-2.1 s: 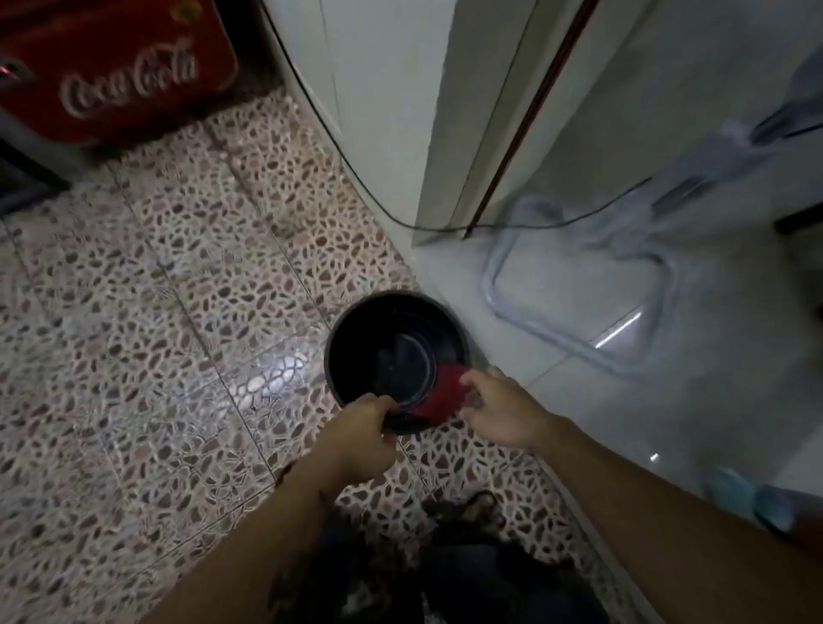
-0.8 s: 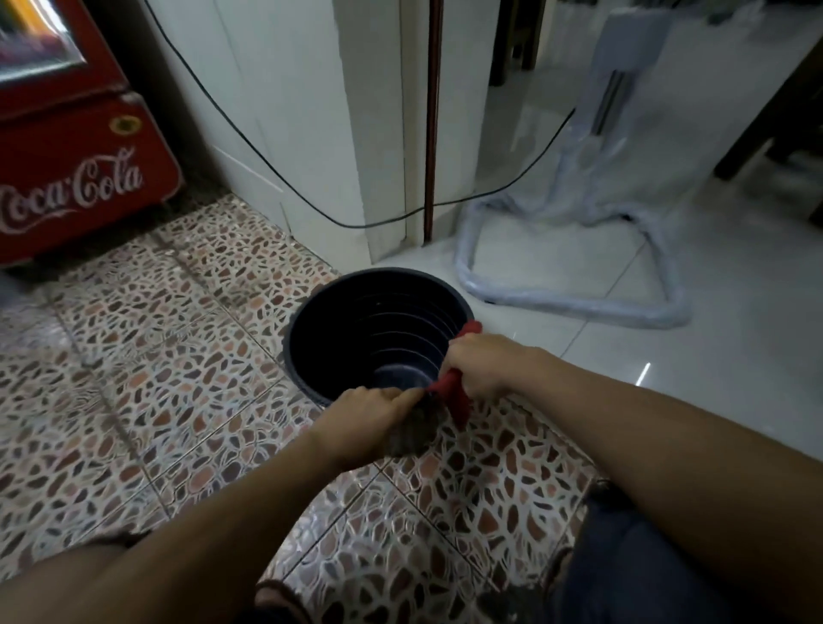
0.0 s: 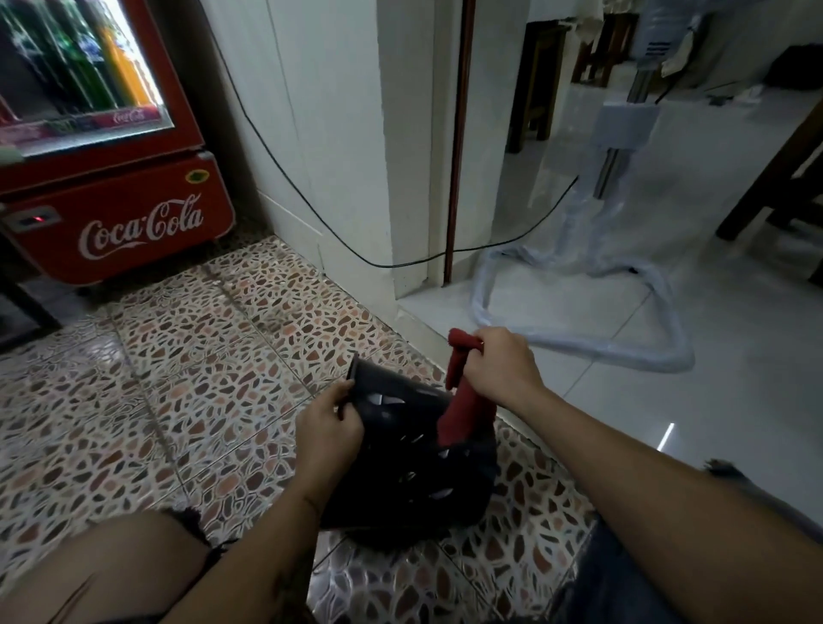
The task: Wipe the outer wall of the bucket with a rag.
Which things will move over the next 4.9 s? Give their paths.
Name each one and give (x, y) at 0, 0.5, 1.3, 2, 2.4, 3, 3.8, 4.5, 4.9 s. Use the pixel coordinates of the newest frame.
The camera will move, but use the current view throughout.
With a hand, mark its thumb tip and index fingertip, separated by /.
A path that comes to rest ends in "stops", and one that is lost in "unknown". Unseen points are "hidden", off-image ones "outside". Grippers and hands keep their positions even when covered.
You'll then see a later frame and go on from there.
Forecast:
black plastic bucket: (411, 457) (409, 464) (416, 449) (415, 445) (419, 443) (422, 444) (418, 486) (421, 484) (427, 493)
red rag: (464, 392) (411, 400) (424, 395) (417, 386) (464, 404) (457, 406) (430, 423) (435, 425) (435, 441)
left hand: (347, 408)/(356, 384) (349, 413)/(354, 387) (365, 404)/(365, 368) (363, 394)/(368, 367) (366, 383)/(373, 361) (368, 420)/(367, 383) (359, 416)/(366, 387) (363, 399)/(373, 382) (362, 405)/(368, 396)
right hand: (477, 357)/(463, 355) (409, 422)/(409, 404) (405, 400)/(407, 371) (406, 409)/(394, 378) (444, 417)/(437, 380) (449, 435)/(434, 390) (410, 442)/(399, 403) (427, 455)/(407, 410) (419, 469)/(406, 421)

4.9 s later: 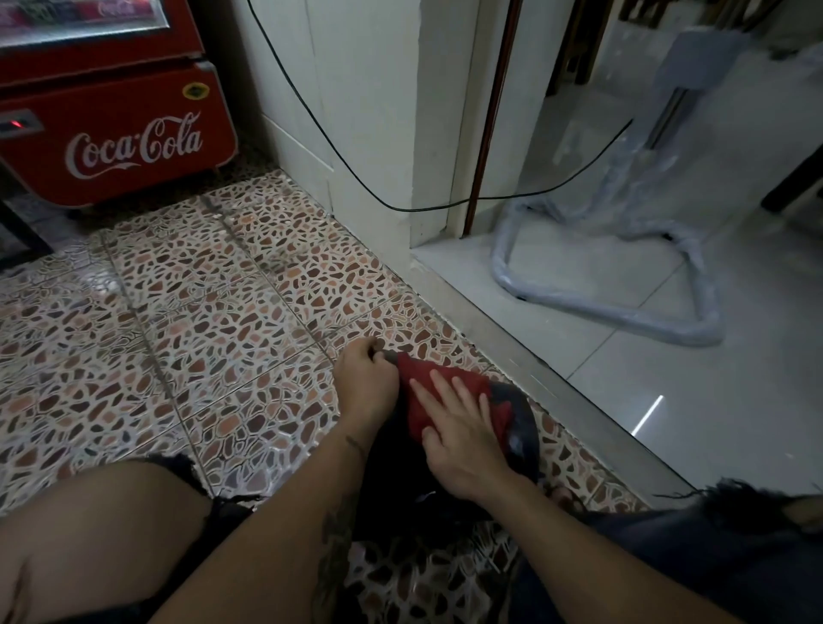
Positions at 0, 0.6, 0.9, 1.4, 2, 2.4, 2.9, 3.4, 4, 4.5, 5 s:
black plastic bucket: (437, 450) (438, 440) (439, 433) (430, 429) (430, 426) (434, 428) (435, 437) (431, 438) (436, 438) (434, 442) (429, 438)
red rag: (450, 399) (456, 391) (504, 396) (453, 392) (465, 383) (437, 376) (494, 387) (496, 402) (432, 394) (464, 395) (490, 388)
left hand: (374, 356)/(380, 347) (388, 382)/(384, 351) (381, 362)/(386, 335) (372, 354)/(380, 331) (367, 351)/(369, 323) (366, 357)/(369, 328) (363, 355)/(360, 332) (369, 346)/(372, 335) (368, 364)/(372, 350) (373, 373)/(371, 344) (371, 366)/(370, 337)
right hand: (432, 427)/(420, 376) (424, 412)/(421, 366) (476, 412)/(480, 372) (441, 425)/(417, 378) (454, 404)/(433, 367) (402, 387)/(390, 349) (454, 383)/(448, 354) (468, 410)/(466, 374) (413, 425)/(399, 379) (427, 405)/(423, 367) (451, 364)/(449, 353)

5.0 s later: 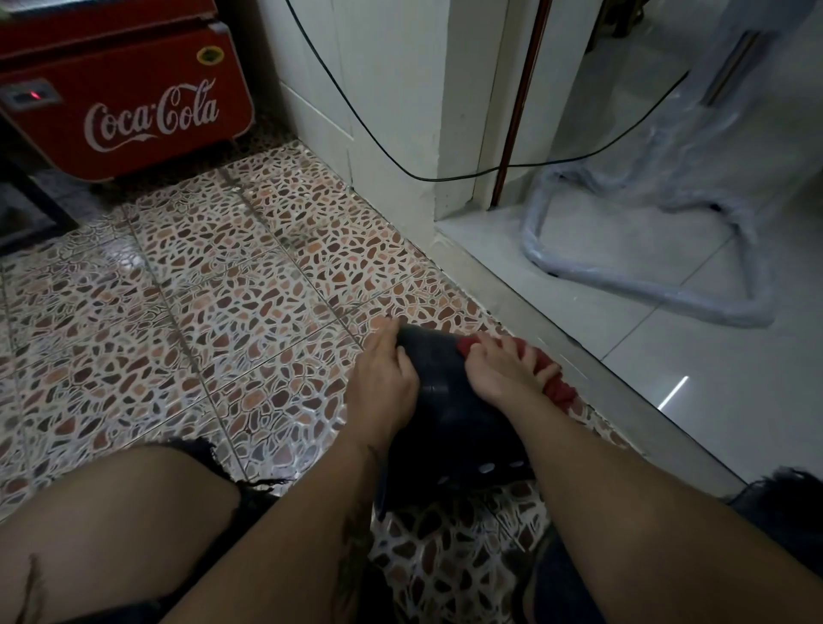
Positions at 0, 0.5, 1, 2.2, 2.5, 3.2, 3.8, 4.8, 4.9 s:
black plastic bucket: (458, 419) (463, 406) (458, 407) (459, 408) (457, 417) (470, 412) (456, 444) (450, 423) (448, 422)
red rag: (521, 368) (537, 380) (491, 353) (477, 365) (477, 351) (536, 371) (471, 380) (510, 373) (510, 377)
left hand: (398, 344)/(396, 314) (395, 318)/(393, 298) (389, 324)/(392, 305) (394, 328)/(400, 305) (399, 339)/(402, 310) (413, 336)/(415, 315) (382, 340)/(386, 328) (386, 334)/(384, 312) (383, 336)/(385, 318)
right hand: (481, 343)/(477, 332) (509, 396)/(516, 356) (455, 346)/(452, 320) (445, 379)/(433, 340) (446, 339)/(438, 328) (505, 364)/(503, 338) (442, 386)/(434, 353) (505, 382)/(503, 352) (469, 366)/(465, 337)

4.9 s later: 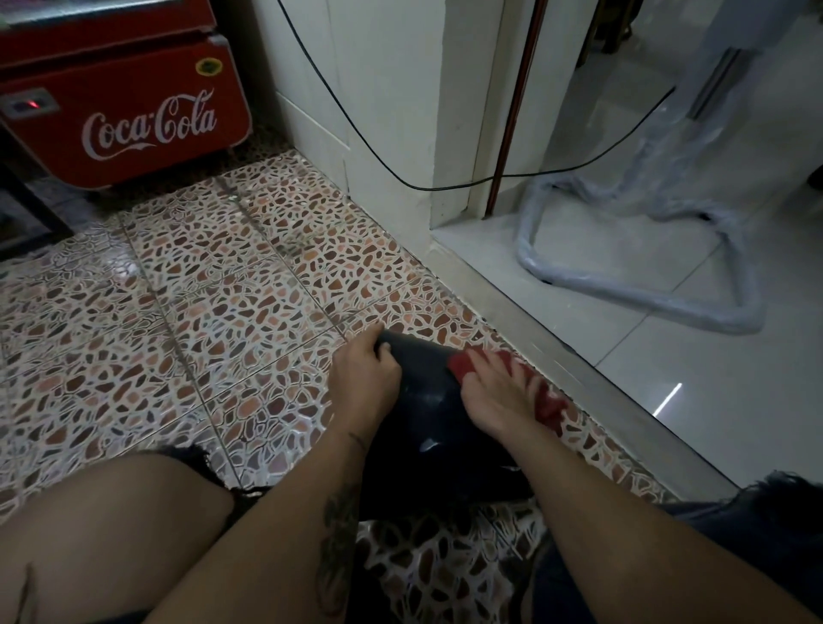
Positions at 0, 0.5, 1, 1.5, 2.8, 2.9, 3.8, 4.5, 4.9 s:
black plastic bucket: (445, 428) (445, 423) (446, 423) (446, 427) (449, 420) (449, 416) (462, 442) (462, 442) (469, 435)
red rag: (505, 383) (514, 382) (482, 380) (459, 362) (498, 381) (483, 383) (521, 395) (449, 355) (481, 376)
left hand: (380, 343)/(382, 325) (382, 334)/(380, 317) (382, 332)/(380, 315) (382, 339)/(381, 319) (389, 324)/(387, 311) (388, 319)/(386, 307) (399, 357)/(405, 323) (403, 354)/(409, 327) (411, 339)/(414, 316)
right hand: (465, 372)/(461, 344) (494, 389)/(492, 355) (469, 392)/(455, 354) (431, 361)/(420, 336) (458, 388)/(454, 352) (445, 407)/(440, 360) (485, 380)/(485, 357) (450, 344)/(441, 357) (477, 384)/(454, 353)

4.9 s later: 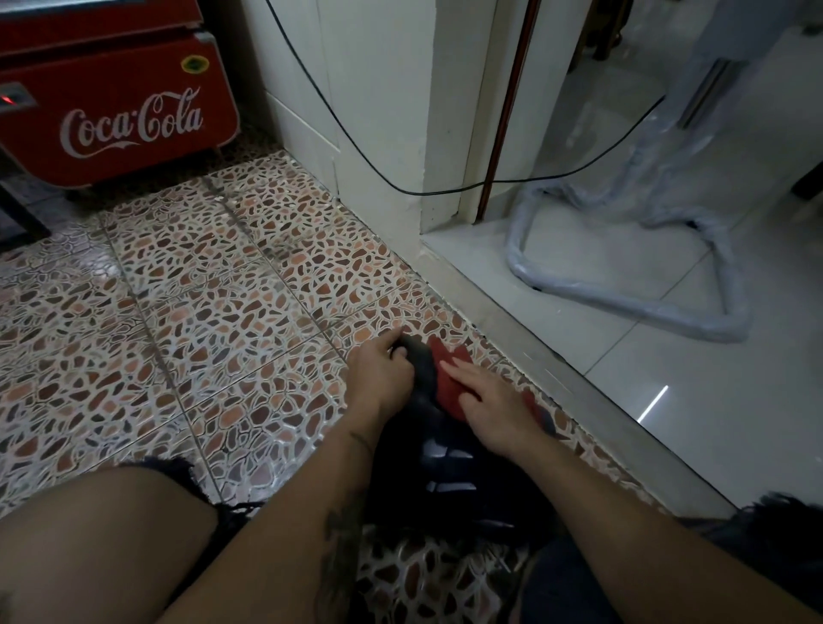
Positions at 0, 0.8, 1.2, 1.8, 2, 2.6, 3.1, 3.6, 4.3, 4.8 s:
black plastic bucket: (457, 448) (436, 420) (435, 418) (434, 415) (434, 416) (441, 422) (443, 421) (446, 435) stops
red rag: (469, 386) (482, 386) (497, 388) (441, 355) (437, 342) (439, 357) (441, 402) (446, 386) (436, 375) (439, 366)
left hand: (398, 349)/(401, 325) (373, 370)/(367, 326) (366, 362)/(370, 322) (365, 360)/(370, 324) (363, 364)/(368, 326) (377, 365)/(382, 330) (383, 346)/(392, 316) (380, 357)/(390, 326) stops
right hand: (465, 395)/(442, 362) (451, 380)/(459, 348) (480, 398)/(483, 362) (422, 350)/(423, 331) (421, 330)/(423, 323) (418, 354)/(423, 333) (422, 453)/(404, 405) (422, 414)/(414, 365) (415, 411)/(398, 349) (416, 365)/(424, 341)

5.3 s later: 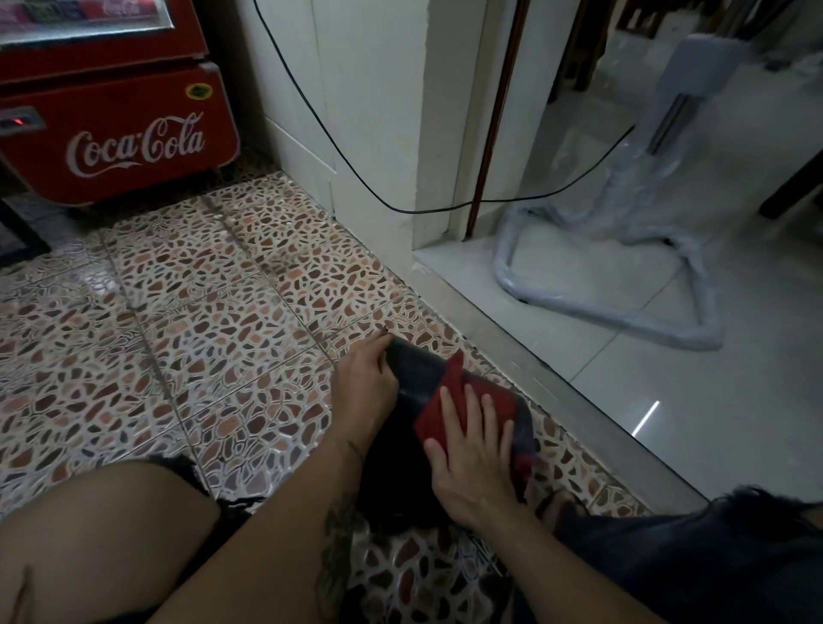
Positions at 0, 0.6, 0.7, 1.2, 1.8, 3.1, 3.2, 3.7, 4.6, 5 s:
black plastic bucket: (440, 437) (430, 430) (419, 430) (422, 425) (418, 430) (434, 427) (429, 425) (432, 444) (447, 410) (420, 475)
red rag: (469, 416) (450, 393) (432, 399) (473, 382) (467, 395) (449, 403) (450, 400) (451, 391) (454, 379) (445, 419)
left hand: (381, 356)/(388, 334) (366, 367)/(374, 346) (358, 359)/(363, 339) (352, 364)/(355, 329) (352, 360)/(361, 334) (373, 347)/(387, 325) (370, 351)/(387, 328) (380, 372)/(391, 345) (375, 378)/(381, 343) (359, 375)/(361, 355)
right hand: (437, 433)/(452, 385) (417, 422)/(422, 378) (404, 439)/(404, 386) (466, 369)/(473, 357) (452, 405)/(462, 372) (410, 439)/(418, 385) (413, 421)/(419, 373) (437, 354)/(439, 372) (415, 401)/(422, 352) (433, 381)/(433, 399)

